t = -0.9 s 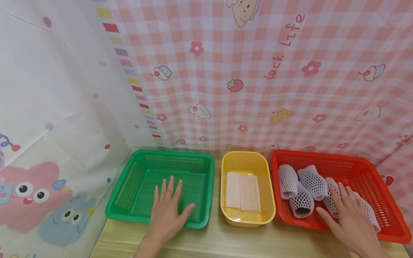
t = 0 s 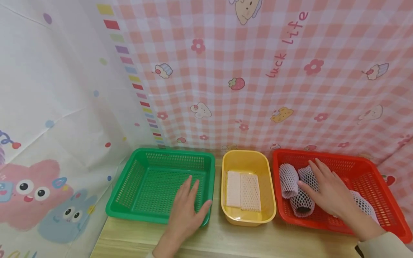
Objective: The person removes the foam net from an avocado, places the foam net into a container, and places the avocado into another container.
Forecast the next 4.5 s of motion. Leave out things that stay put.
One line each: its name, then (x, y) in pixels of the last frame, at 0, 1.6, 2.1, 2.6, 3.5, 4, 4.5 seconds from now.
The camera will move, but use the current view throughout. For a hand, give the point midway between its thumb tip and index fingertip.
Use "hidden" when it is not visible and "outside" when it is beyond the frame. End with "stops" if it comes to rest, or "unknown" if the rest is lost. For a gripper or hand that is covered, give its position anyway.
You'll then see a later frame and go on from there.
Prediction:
white foam net sleeve: (288, 180) (288, 183) hidden hidden (304, 177) (308, 185) (308, 196)
dark green avocado: (288, 181) (288, 184) hidden hidden (304, 178) (307, 185) (307, 194)
left hand: (204, 187) (220, 200) stops
right hand: (298, 169) (279, 172) unknown

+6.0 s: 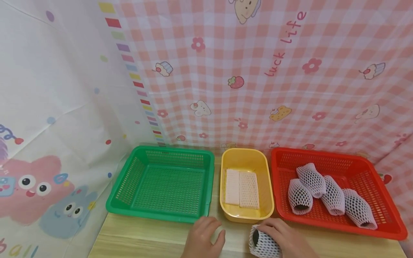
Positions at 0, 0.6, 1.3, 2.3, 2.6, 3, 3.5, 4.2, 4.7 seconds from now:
white foam net sleeve: (265, 244) (250, 249) (255, 249) (254, 248) (255, 247) (254, 246) (255, 248) (264, 245) (273, 240)
dark green avocado: (261, 241) (250, 250) (254, 249) (247, 248) (243, 247) (239, 246) (237, 248) (230, 242) (218, 231)
left hand: (221, 222) (226, 233) (231, 237) (236, 242) (237, 242) (239, 240) (237, 243) (230, 235) (218, 225)
right hand: (252, 239) (240, 244) (253, 242) (254, 244) (256, 242) (255, 242) (256, 244) (265, 241) (275, 236)

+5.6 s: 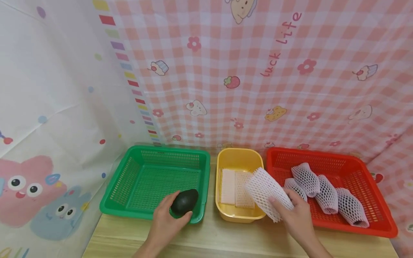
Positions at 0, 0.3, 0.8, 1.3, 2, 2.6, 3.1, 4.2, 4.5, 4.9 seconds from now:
white foam net sleeve: (266, 192) (258, 186) (245, 174) (239, 173) (237, 197) stops
dark green avocado: (185, 202) (183, 194) (186, 193) (186, 195) (188, 199) (188, 200) (188, 201) (187, 202) (186, 203) (185, 205)
white foam net sleeve: (296, 190) (296, 190) (296, 190) (296, 190) (296, 190) (296, 190) (296, 190) (288, 188) (288, 186) (290, 184)
dark green avocado: (297, 193) (297, 193) (297, 193) (297, 193) (297, 193) (297, 193) (297, 193) (289, 191) (288, 188) (292, 187)
right hand: (268, 192) (260, 184) (248, 174) (244, 172) (234, 181) (266, 173) (281, 176) (285, 194) (287, 190) (289, 183)

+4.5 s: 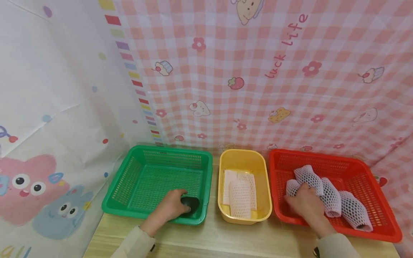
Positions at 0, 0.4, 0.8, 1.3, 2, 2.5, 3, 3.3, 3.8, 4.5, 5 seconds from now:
white foam net sleeve: (292, 188) (295, 187) (299, 187) (300, 190) (291, 206) (283, 217) (273, 232) (268, 241) (258, 247) (253, 249) (253, 248)
dark green avocado: (292, 191) (296, 189) (301, 191) (303, 195) (295, 211) (286, 221) (278, 236) (273, 244) (263, 248) (257, 250) (256, 249)
left hand: (189, 197) (188, 193) (186, 186) (187, 184) (196, 192) (201, 199) (209, 209) (213, 215) (223, 228) (222, 230) (224, 235)
right hand: (290, 192) (292, 185) (294, 185) (295, 189) (287, 204) (277, 217) (270, 230) (263, 236) (253, 242) (248, 245) (252, 242)

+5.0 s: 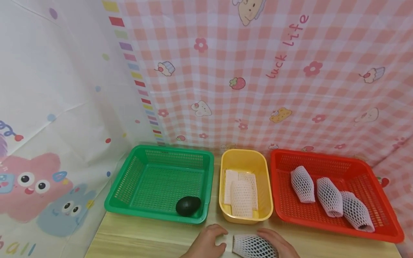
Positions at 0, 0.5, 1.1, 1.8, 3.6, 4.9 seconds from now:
white foam net sleeve: (254, 247) (257, 246) (257, 246) (256, 246) (253, 245) (269, 243)
dark green avocado: (257, 247) (259, 247) (257, 247) (248, 246) (237, 245) (223, 239)
left hand: (226, 234) (232, 237) (236, 237) (239, 239) (237, 239) (226, 234)
right hand: (253, 242) (260, 241) (263, 241) (262, 242) (261, 242) (279, 240)

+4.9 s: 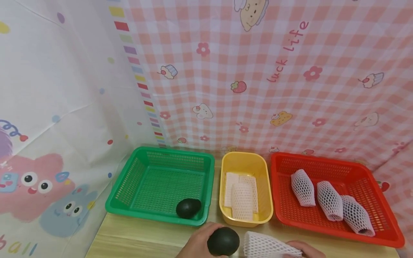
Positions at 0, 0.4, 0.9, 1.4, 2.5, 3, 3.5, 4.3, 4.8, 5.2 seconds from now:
white foam net sleeve: (269, 246) (272, 241) (269, 221) (264, 196) (243, 174) (237, 182) stops
dark green avocado: (223, 242) (212, 228) (191, 206) (181, 196) (170, 187) (169, 187) (169, 187) (171, 193) (172, 195) (172, 196)
left hand: (227, 236) (215, 224) (193, 202) (183, 193) (173, 185) (172, 184) (172, 184) (172, 191) (172, 193) (172, 195)
right hand: (279, 243) (281, 236) (278, 222) (274, 203) (255, 179) (239, 183) (235, 190) (265, 183) (282, 169) (290, 167)

